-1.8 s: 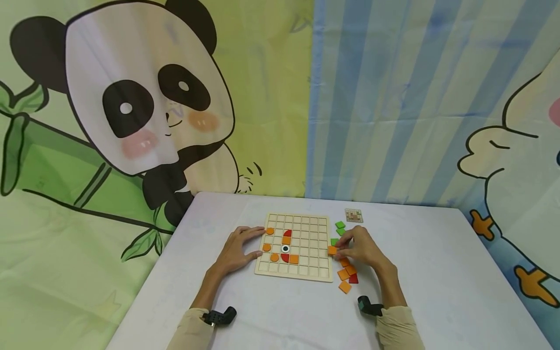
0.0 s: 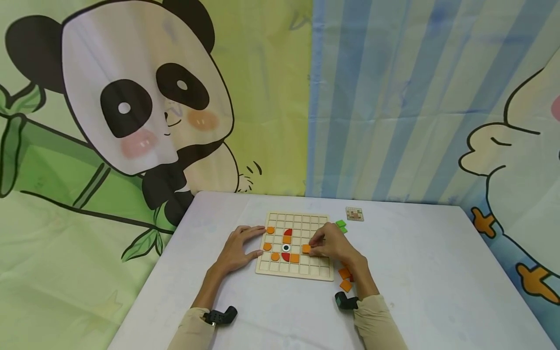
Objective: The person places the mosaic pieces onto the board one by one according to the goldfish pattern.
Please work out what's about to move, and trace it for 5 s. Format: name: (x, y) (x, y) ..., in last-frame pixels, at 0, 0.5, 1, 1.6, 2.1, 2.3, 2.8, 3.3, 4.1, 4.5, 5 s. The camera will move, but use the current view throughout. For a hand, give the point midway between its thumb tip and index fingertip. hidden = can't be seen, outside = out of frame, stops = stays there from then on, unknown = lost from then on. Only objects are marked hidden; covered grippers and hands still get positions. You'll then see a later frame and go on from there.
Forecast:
orange square tile: (306, 249) (299, 249) stops
right hand: (307, 250) (300, 250) (296, 250) (296, 250) (313, 248) (323, 248) (344, 257) stops

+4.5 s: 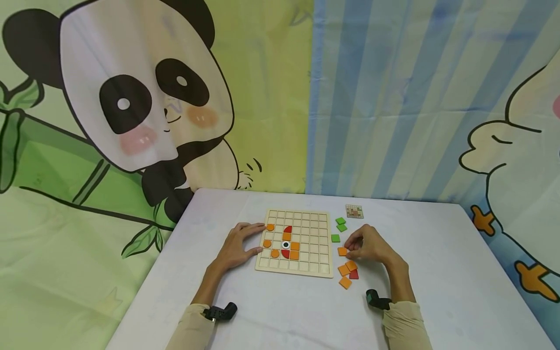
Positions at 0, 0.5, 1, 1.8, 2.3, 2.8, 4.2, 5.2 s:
orange square tile: (343, 251) (341, 250) (337, 248) (330, 244) (322, 241) (316, 240) (298, 238) (296, 237)
right hand: (345, 254) (343, 253) (340, 251) (332, 246) (324, 245) (317, 243) (299, 240) (296, 239)

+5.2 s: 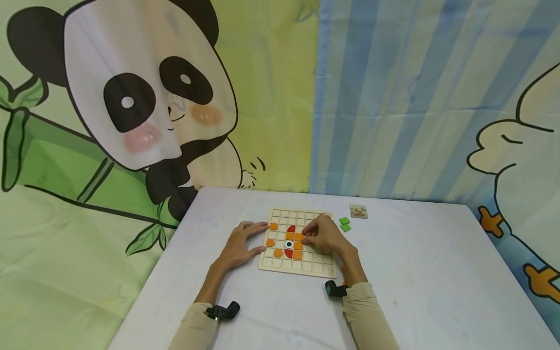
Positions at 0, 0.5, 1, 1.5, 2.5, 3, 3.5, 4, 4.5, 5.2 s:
orange square tile: (355, 266) (355, 266) (355, 266) (355, 266) (355, 266) (354, 265) (355, 265) (354, 262) (352, 260) (346, 256)
right hand: (300, 239) (309, 239) (325, 243) (349, 251) (359, 267) (358, 267) (358, 267) (358, 265) (355, 261) (348, 258)

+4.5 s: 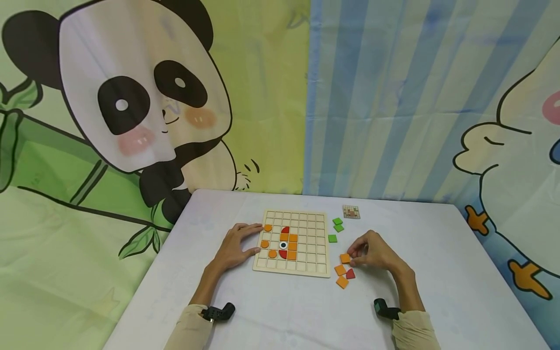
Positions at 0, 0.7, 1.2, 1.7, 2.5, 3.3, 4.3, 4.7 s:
orange square tile: (345, 259) (339, 255) (335, 254) (330, 255) (318, 255) (306, 256) stops
right hand: (348, 260) (341, 257) (338, 257) (332, 259) (320, 258) (307, 259) (302, 259) (302, 259)

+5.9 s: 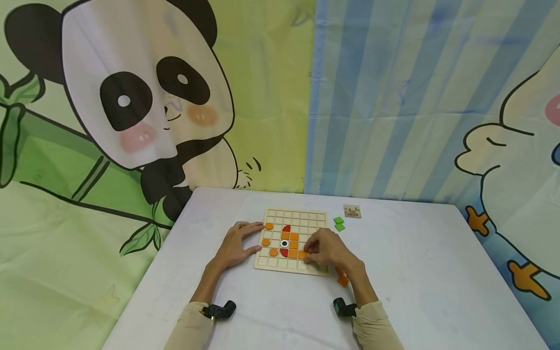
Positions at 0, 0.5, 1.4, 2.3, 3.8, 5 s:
orange square tile: (339, 271) (339, 271) (339, 271) (341, 266) (340, 258) (333, 253)
right hand: (302, 258) (315, 258) (340, 267) (342, 268) (342, 261) (335, 257)

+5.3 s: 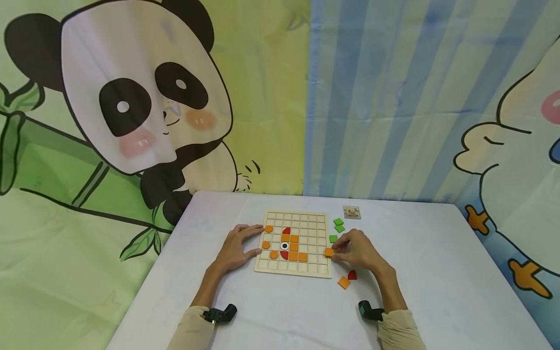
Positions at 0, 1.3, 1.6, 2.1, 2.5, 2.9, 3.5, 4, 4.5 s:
orange square tile: (329, 252) (319, 248) (317, 247) (312, 248) (309, 247) (306, 247) stops
right hand: (331, 256) (321, 250) (318, 249) (313, 250) (310, 250) (308, 249) stops

